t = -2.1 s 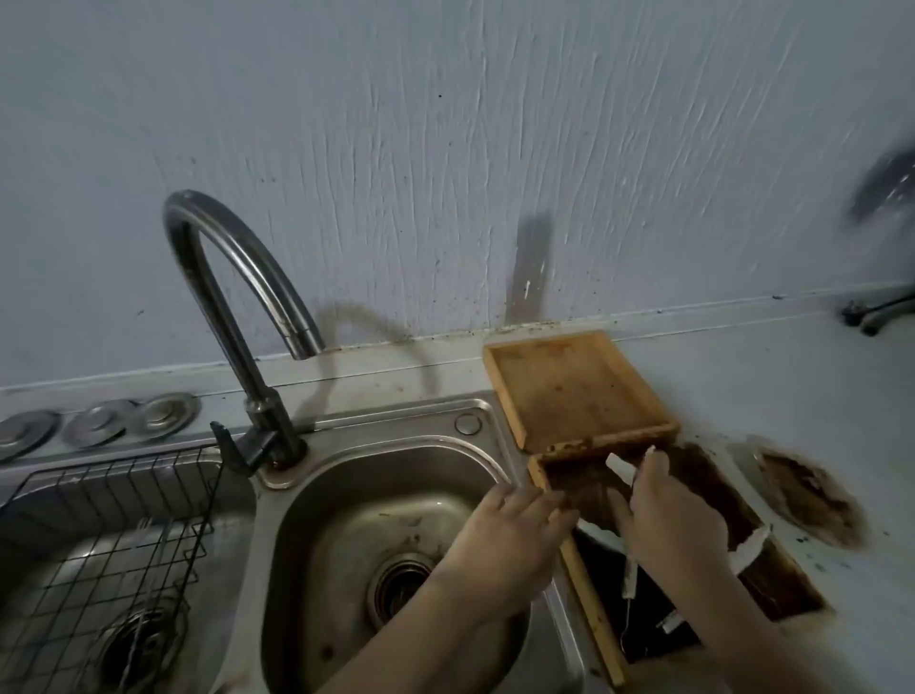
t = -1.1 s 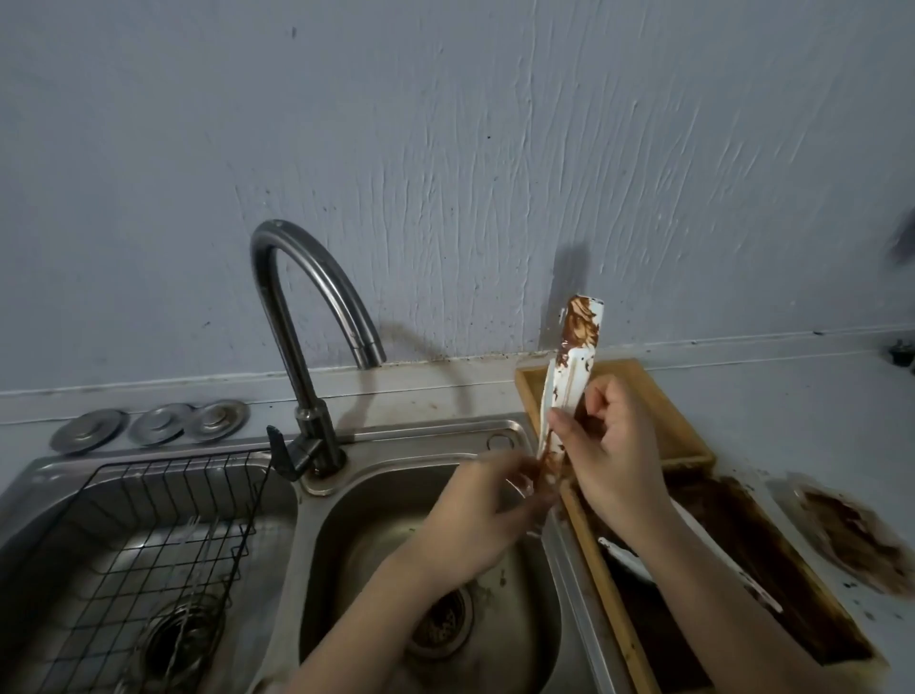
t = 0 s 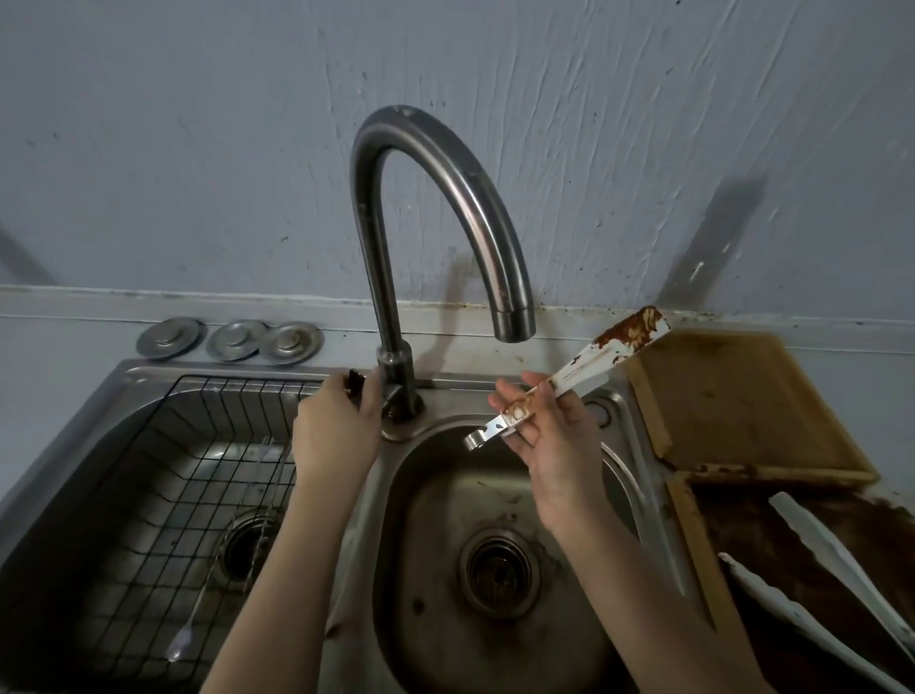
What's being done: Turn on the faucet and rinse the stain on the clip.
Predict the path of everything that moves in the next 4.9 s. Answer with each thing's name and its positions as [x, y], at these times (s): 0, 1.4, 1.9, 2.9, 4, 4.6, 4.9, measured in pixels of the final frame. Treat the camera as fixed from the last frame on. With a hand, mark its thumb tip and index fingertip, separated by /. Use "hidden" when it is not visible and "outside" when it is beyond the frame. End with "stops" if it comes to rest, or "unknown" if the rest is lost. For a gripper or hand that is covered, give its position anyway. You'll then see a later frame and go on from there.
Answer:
white plastic tongs with metal hinge: [569, 376] [582, 391] [568, 400] [523, 420] [514, 422] [518, 419] [517, 405]
metal faucet lever handle: [357, 389] [361, 402] stops
left hand: [373, 365]/[361, 394] [365, 401]/[355, 413] [475, 449]/[489, 467] [442, 467]/[447, 496] [431, 460]/[436, 484] [433, 458]/[442, 481] [459, 461]/[444, 475]
right hand: [536, 381]/[519, 376] [548, 389]/[528, 386] [485, 424]/[514, 401] [464, 441]/[469, 431] [477, 428]/[459, 432] [486, 427]/[459, 426] [465, 439]/[455, 423]

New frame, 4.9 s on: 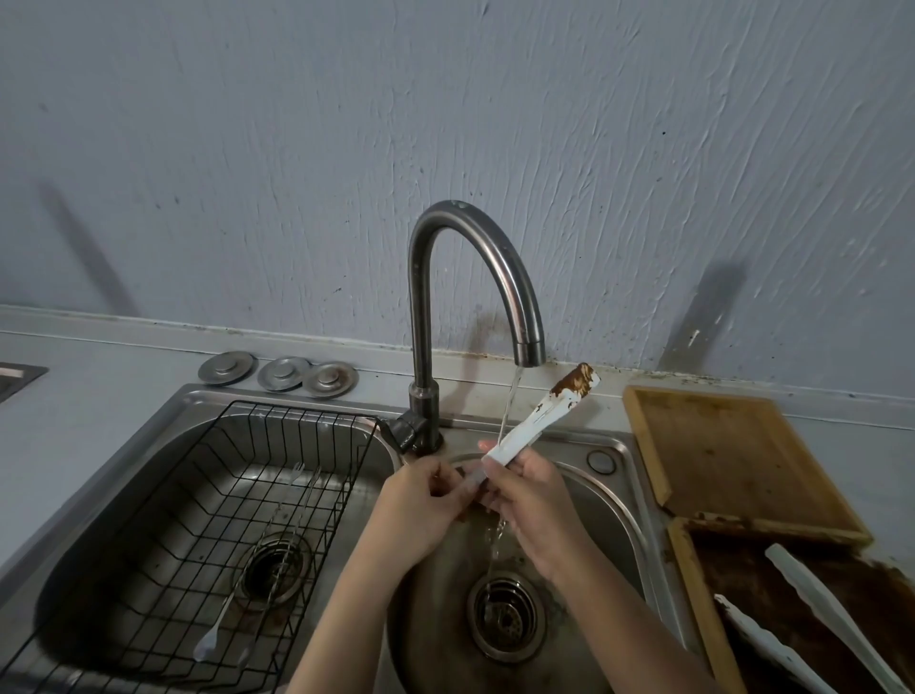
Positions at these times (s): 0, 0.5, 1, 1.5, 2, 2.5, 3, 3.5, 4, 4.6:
white plastic tongs with metal hinge: [529, 429] [499, 459] [534, 500] [545, 504] [534, 507] [532, 521] [545, 533] [556, 522] [555, 522] [594, 491]
left hand: [477, 477]/[463, 490] [524, 481]/[522, 508] [528, 487]/[555, 510] [525, 496]/[551, 518] [525, 489]/[539, 510] [494, 490]/[529, 524] [484, 490]/[553, 548] [505, 501]/[566, 539] [476, 485]/[544, 538] [486, 472]/[504, 471]
right hand: [483, 459]/[475, 445] [523, 476]/[525, 518] [548, 495]/[565, 533] [547, 524]/[583, 552] [554, 502]/[539, 539] [553, 504]/[578, 553] [559, 545]/[579, 563] [572, 548]/[587, 540] [567, 568]/[577, 535] [608, 508]/[637, 500]

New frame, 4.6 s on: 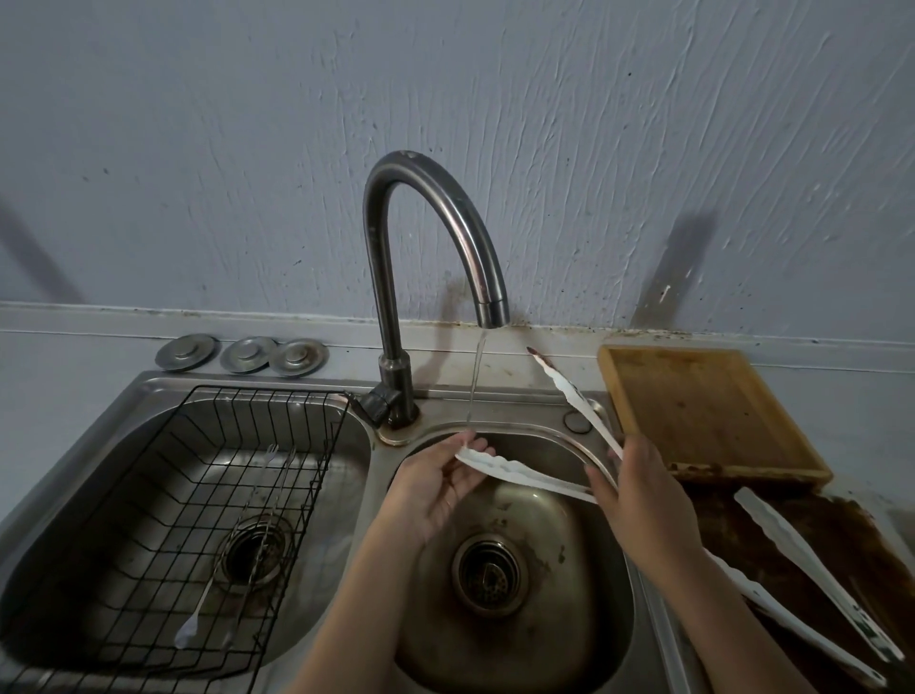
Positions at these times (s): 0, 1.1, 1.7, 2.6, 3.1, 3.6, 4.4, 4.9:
white plastic tongs with metal hinge: [569, 451] [557, 473] [548, 461] [522, 440] [463, 442] [463, 451] [473, 440] [495, 486]
left hand: [462, 441]/[480, 438] [470, 450]/[461, 478] [472, 438]/[470, 409] [486, 469]/[486, 454] [462, 441]/[480, 453] [461, 449]/[482, 456] [472, 439]/[484, 451] [474, 457]/[508, 492]
right hand: [583, 467]/[611, 457] [562, 482]/[588, 464] [546, 482]/[572, 452] [512, 475]/[524, 461] [468, 427]/[472, 454] [463, 463]/[466, 469] [467, 451]/[479, 471] [505, 481]/[525, 520]

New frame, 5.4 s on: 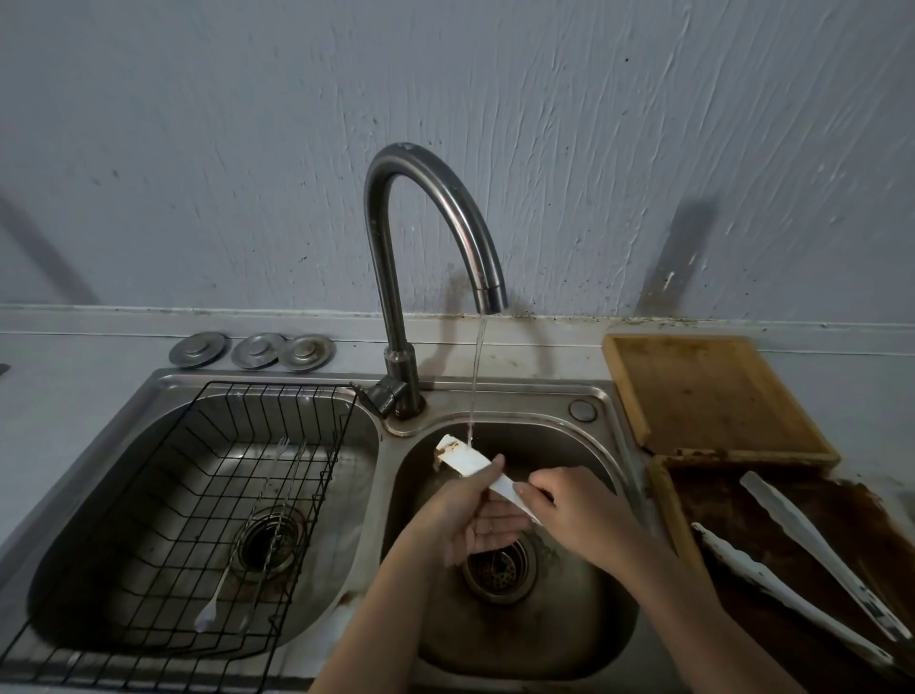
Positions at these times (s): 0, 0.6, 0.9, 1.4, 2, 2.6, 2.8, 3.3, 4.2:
white plastic tongs with metal hinge: [505, 488] [520, 490] [523, 485] [541, 473] [559, 452] [525, 440] [527, 440] [552, 435] [562, 444]
left hand: [504, 457]/[524, 501] [466, 440]/[533, 507] [505, 451]/[544, 506] [448, 438]/[491, 472] [461, 429]/[479, 449] [449, 399]/[451, 409] [499, 442]/[447, 398] [440, 416]/[463, 426] [453, 421]/[477, 421]
right hand: [513, 484]/[538, 518] [531, 490]/[558, 522] [538, 490]/[560, 519] [542, 486]/[565, 508] [586, 457]/[589, 469] [545, 452]/[554, 463] [548, 451]/[555, 458] [579, 446]/[584, 446] [587, 446]/[584, 455]

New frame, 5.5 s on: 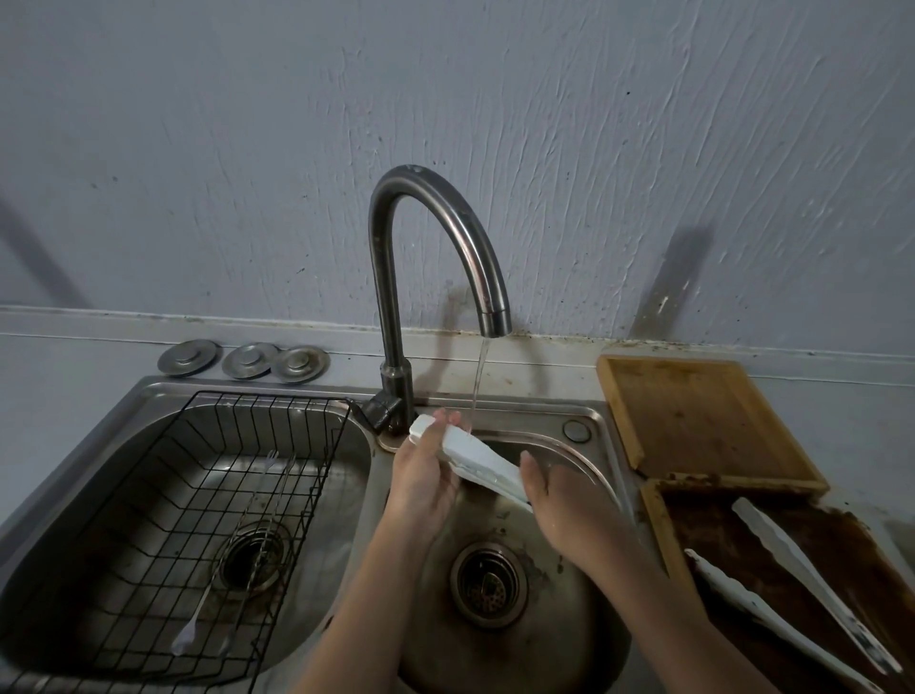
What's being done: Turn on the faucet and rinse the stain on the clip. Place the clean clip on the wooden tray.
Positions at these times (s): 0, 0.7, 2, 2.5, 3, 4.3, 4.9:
white plastic tongs with metal hinge: [492, 469] [466, 455] [479, 474] [493, 465] [499, 526] [683, 407] [682, 421]
left hand: [441, 412]/[454, 413] [448, 488]/[463, 476] [435, 412]/[440, 433] [363, 421]/[353, 410] [367, 415]/[352, 402] [615, 466]/[644, 419] [625, 505]/[673, 468]
right hand: [521, 449]/[536, 512] [461, 371]/[467, 400] [492, 457]/[492, 506] [505, 444]/[491, 498] [497, 499]/[520, 529] [668, 421]/[701, 399] [735, 466]/[736, 449]

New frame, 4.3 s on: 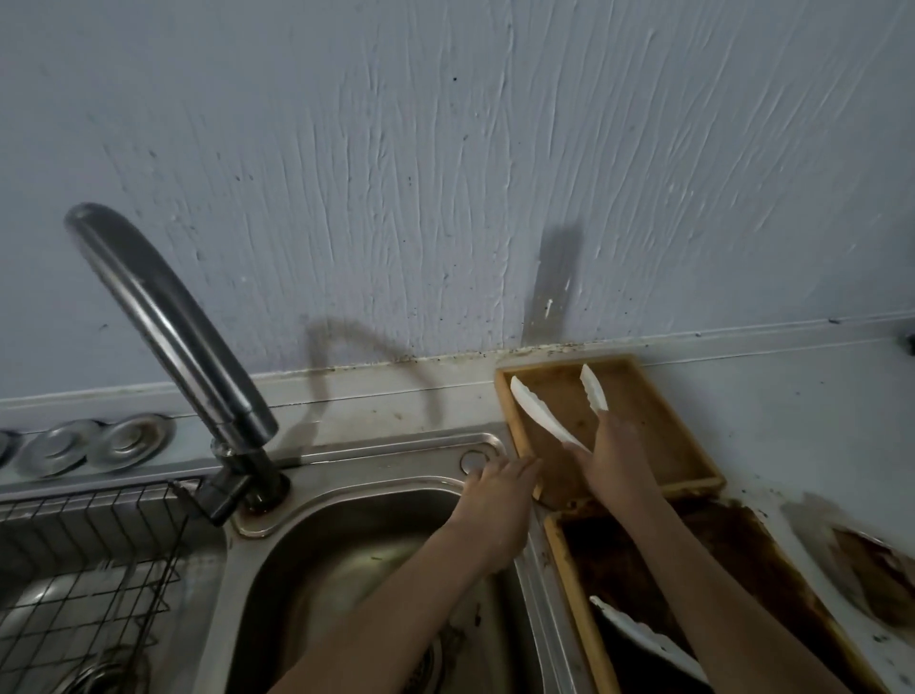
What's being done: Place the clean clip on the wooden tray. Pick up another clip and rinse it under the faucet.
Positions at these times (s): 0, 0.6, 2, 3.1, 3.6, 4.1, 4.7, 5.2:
white plastic tongs with metal hinge: [672, 637] [672, 637] [438, 550] [379, 509] [385, 510] [382, 510] stops
left hand: [513, 507]/[539, 445] [524, 557]/[570, 502] [283, 514]/[278, 470] [165, 492]/[192, 507] [153, 500]/[192, 501] [151, 506]/[186, 502] [163, 495]/[182, 511] [163, 494]/[181, 510]
right hand: [565, 441]/[597, 410] [626, 502]/[629, 474] [437, 527]/[431, 509] [376, 502]/[379, 497] [382, 500]/[384, 493] [379, 503]/[379, 495] stops

